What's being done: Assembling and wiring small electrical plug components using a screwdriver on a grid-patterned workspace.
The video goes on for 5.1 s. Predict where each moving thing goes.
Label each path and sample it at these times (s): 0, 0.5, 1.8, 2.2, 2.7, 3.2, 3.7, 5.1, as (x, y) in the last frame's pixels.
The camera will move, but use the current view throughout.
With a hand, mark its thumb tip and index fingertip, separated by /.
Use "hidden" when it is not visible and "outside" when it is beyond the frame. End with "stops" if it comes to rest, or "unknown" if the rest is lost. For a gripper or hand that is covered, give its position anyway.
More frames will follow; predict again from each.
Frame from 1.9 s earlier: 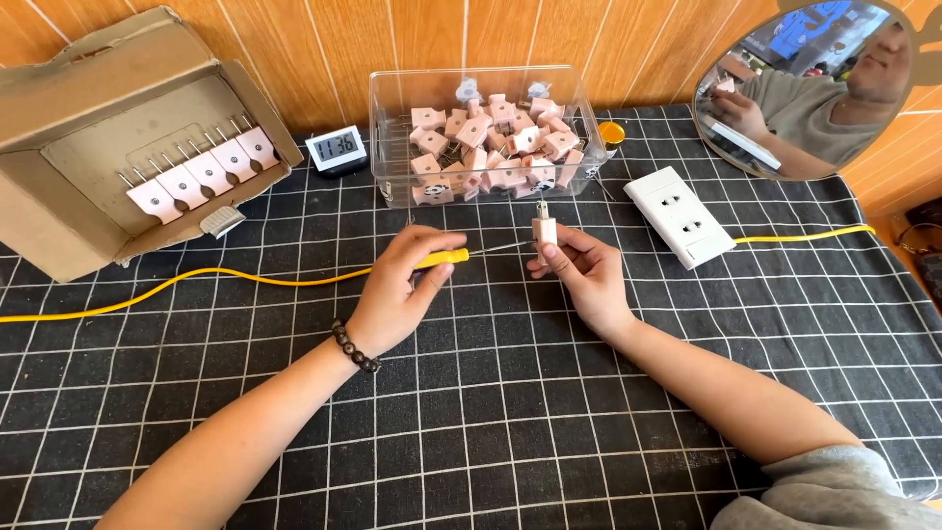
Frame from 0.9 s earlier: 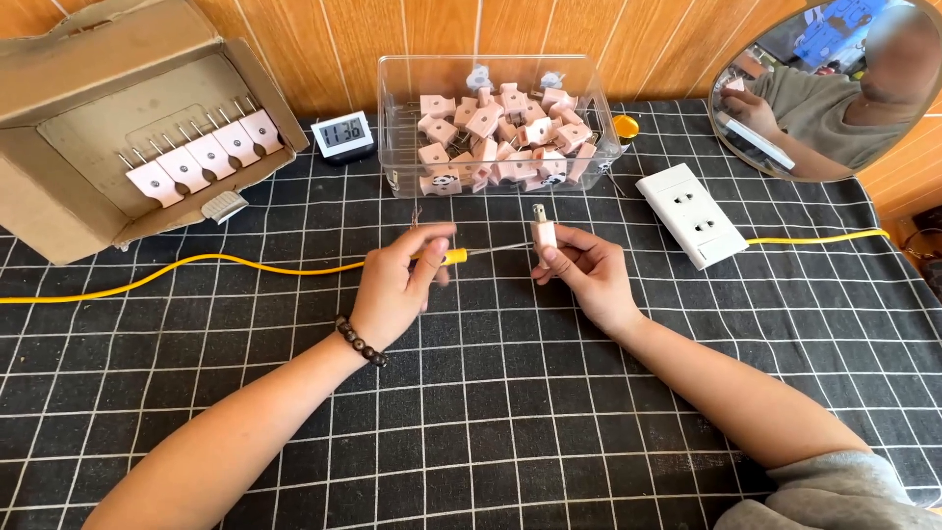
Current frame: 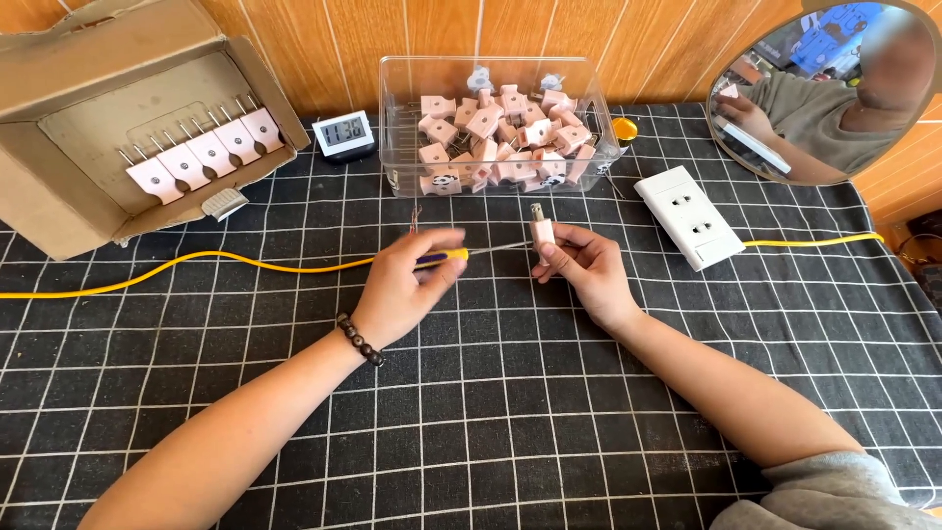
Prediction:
pink plug body: (542, 233) (543, 231) (541, 233) (541, 230) (541, 231) (541, 231) (549, 243) (595, 234)
left hand: (463, 261)/(463, 230) (456, 257)/(465, 229) (445, 241)/(457, 238) (445, 243)/(459, 252) (454, 258)/(463, 252) (453, 259)/(462, 236) (445, 246)/(452, 244) (443, 244)/(453, 246)
right hand: (545, 246)/(539, 229) (546, 243)/(540, 229) (543, 242)/(536, 230) (544, 239)/(536, 227) (543, 237)/(535, 227) (542, 239)/(534, 227) (543, 261)/(549, 227) (526, 290)/(521, 287)

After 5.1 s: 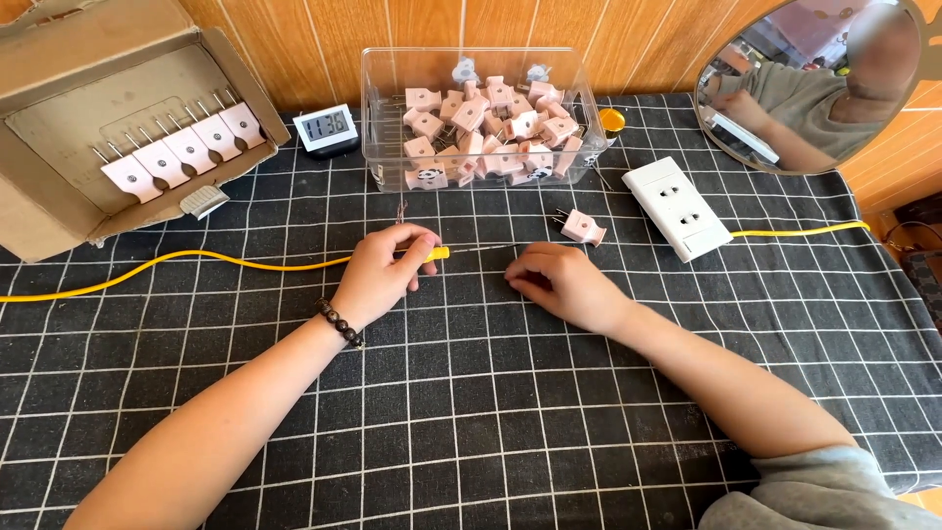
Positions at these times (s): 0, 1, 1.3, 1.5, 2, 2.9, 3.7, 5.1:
pink plug body: (581, 227) (581, 227) (581, 227) (581, 227) (581, 227) (581, 227) (539, 280) (531, 279)
pink plug cover half: hidden hidden hidden hidden hidden hidden (539, 274) (548, 231)
right hand: (514, 283)/(508, 280) (505, 293)/(503, 282) (505, 294)/(508, 285) (505, 291)/(498, 275) (504, 290)/(499, 270) (515, 279)/(512, 253) (543, 296)/(543, 268) (542, 296)/(542, 269)

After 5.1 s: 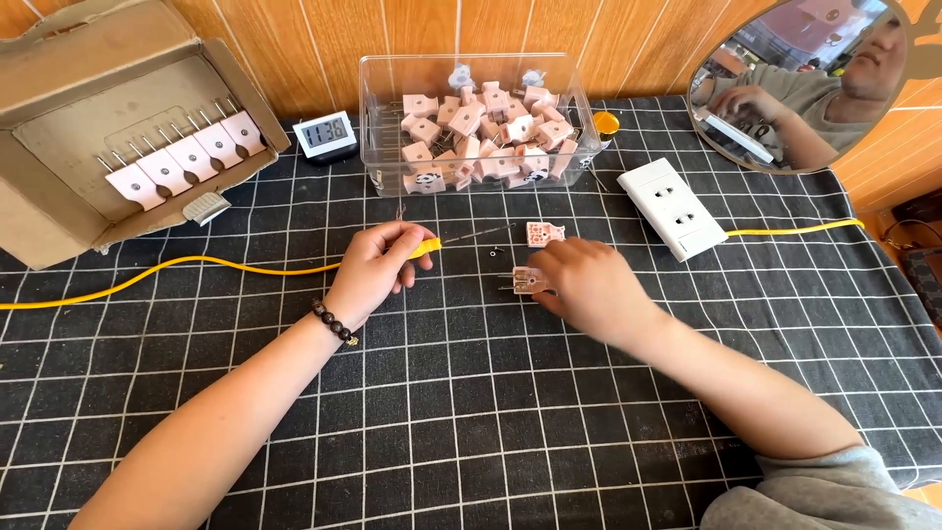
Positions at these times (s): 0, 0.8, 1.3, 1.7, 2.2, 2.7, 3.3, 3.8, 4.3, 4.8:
yellow-handled screwdriver: (431, 244) (431, 245) (433, 243) (433, 243) (434, 244) (433, 246) (448, 259) (452, 259) (447, 261) (443, 264)
pink plug body: (528, 280) (567, 250) (595, 229) stops
metal plug prong: hidden (511, 292) (511, 292) (512, 284) (514, 275) (515, 265) (530, 239) (528, 242) (525, 248) (523, 251)
metal plug prong: hidden (482, 301) (482, 301) (482, 304) (462, 317) stops
left hand: (420, 231)/(434, 236) (420, 232)/(434, 237) (420, 233)/(435, 238) (422, 232)/(436, 237) (422, 232)/(436, 238) (422, 233)/(437, 236) (448, 263)/(454, 251) (443, 263)/(461, 251) (439, 251)/(451, 242) (435, 252)/(440, 255)
right hand: (540, 297)/(539, 270) (610, 213)/(607, 211) (558, 284)/(539, 268) (518, 324)/(493, 311) (496, 348)/(473, 325) (519, 268)/(509, 263) (534, 239)/(524, 230) (532, 239)/(525, 233) (528, 245)/(520, 240) (524, 249)/(517, 244)

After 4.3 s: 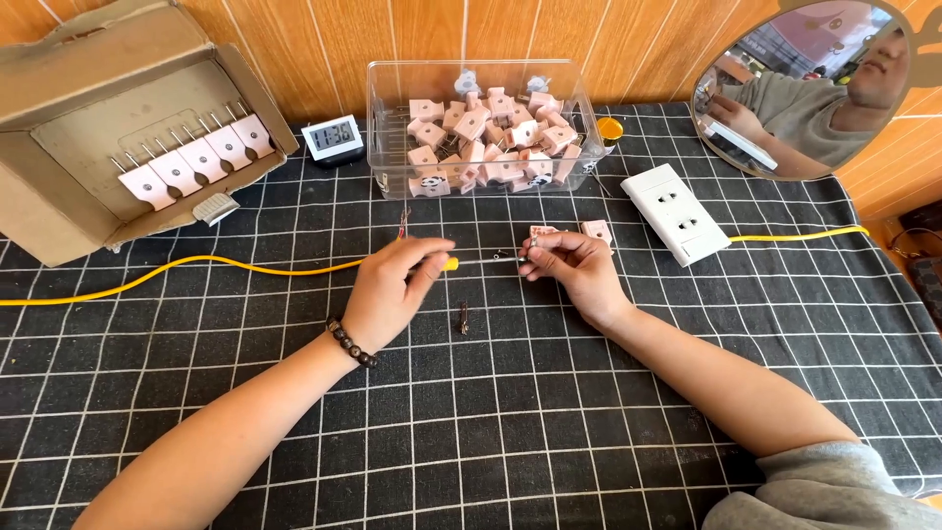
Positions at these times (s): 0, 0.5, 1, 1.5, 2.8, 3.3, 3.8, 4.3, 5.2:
yellow-handled screwdriver: (450, 264) (446, 267) (448, 262) (451, 263) (420, 250) (419, 253) (420, 251) (420, 251) (449, 257)
metal plug prong: (527, 252) (525, 254) (528, 248) (527, 249) hidden hidden (505, 283) stops
metal plug prong: (464, 319) (464, 319) (464, 319) (464, 319) (464, 319) (476, 335) (481, 340) (486, 346) (536, 237)
left hand: (443, 254)/(454, 245) (438, 255)/(444, 258) (450, 272)/(457, 246) (446, 261)/(454, 248) (403, 226)/(420, 227) (404, 227)/(421, 228) (405, 225)/(422, 226) (403, 226)/(420, 227) (445, 260)/(455, 247)
right hand: (530, 249)/(523, 244) (526, 253)/(519, 248) (531, 247)/(524, 240) (529, 248)/(524, 242) (492, 328)/(476, 304) (487, 335)/(475, 327) (496, 341)/(496, 340) (490, 341)/(486, 343) (542, 235)/(535, 228)

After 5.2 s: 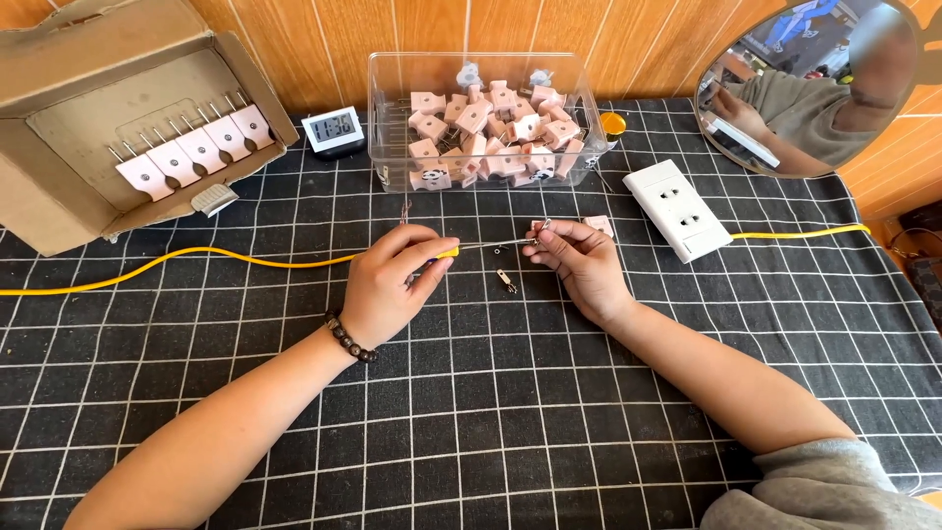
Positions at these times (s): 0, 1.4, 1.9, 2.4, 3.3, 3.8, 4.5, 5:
yellow-handled screwdriver: (450, 252) (453, 261) (452, 259) (454, 254) (455, 263) (494, 353) stops
metal plug prong: (537, 233) (534, 241) (534, 240) (536, 239) (534, 241) (537, 233) (532, 238) (523, 262)
yellow cable: (187, 250) (187, 250) (187, 250) (187, 250) (187, 250) (187, 250) (187, 246) (249, 302)
left hand: (446, 255)/(456, 242) (445, 255)/(456, 252) (455, 267)/(460, 245) (451, 255)/(459, 240) (452, 258)/(457, 259) (495, 352)/(499, 350) (385, 242)/(385, 244) (478, 311)/(499, 302)
right hand: (543, 231)/(536, 223) (537, 237)/(533, 231) (536, 236)/(532, 230) (538, 235)/(534, 230) (536, 235)/(534, 230) (541, 230)/(537, 226) (536, 235)/(534, 229) (527, 257)/(522, 252)

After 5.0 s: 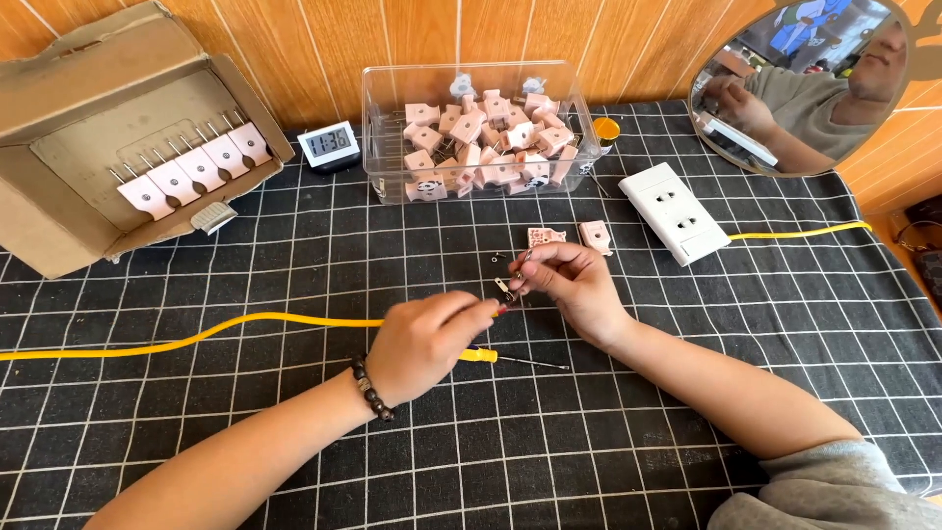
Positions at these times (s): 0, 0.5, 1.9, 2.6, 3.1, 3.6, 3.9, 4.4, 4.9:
yellow-handled screwdriver: (489, 355) (489, 355) (489, 355) (489, 355) (489, 355) (489, 355) (489, 355) (499, 340) (437, 261)
metal plug prong: (521, 268) (516, 272) (511, 278) (512, 276) (508, 283) (515, 273) (513, 272) (527, 248) (524, 254)
yellow cable: (247, 317) (254, 310) (255, 305) (257, 300) (249, 287) (264, 321) (266, 315) stops
left hand: (477, 318)/(498, 309) (466, 305)/(485, 293) (466, 304)/(481, 297) (466, 304)/(481, 300) (450, 300)/(475, 296) (473, 319)/(496, 311) (471, 318)/(492, 307) (487, 347)/(483, 328) (434, 259)/(439, 256)
right hand: (524, 263)/(519, 258) (522, 267)/(514, 262) (514, 281)/(506, 274) (513, 277)/(506, 273) (513, 286)/(506, 280) (517, 270)/(512, 265) (517, 270)/(512, 266) (530, 245)/(524, 242) (525, 250)/(521, 247)

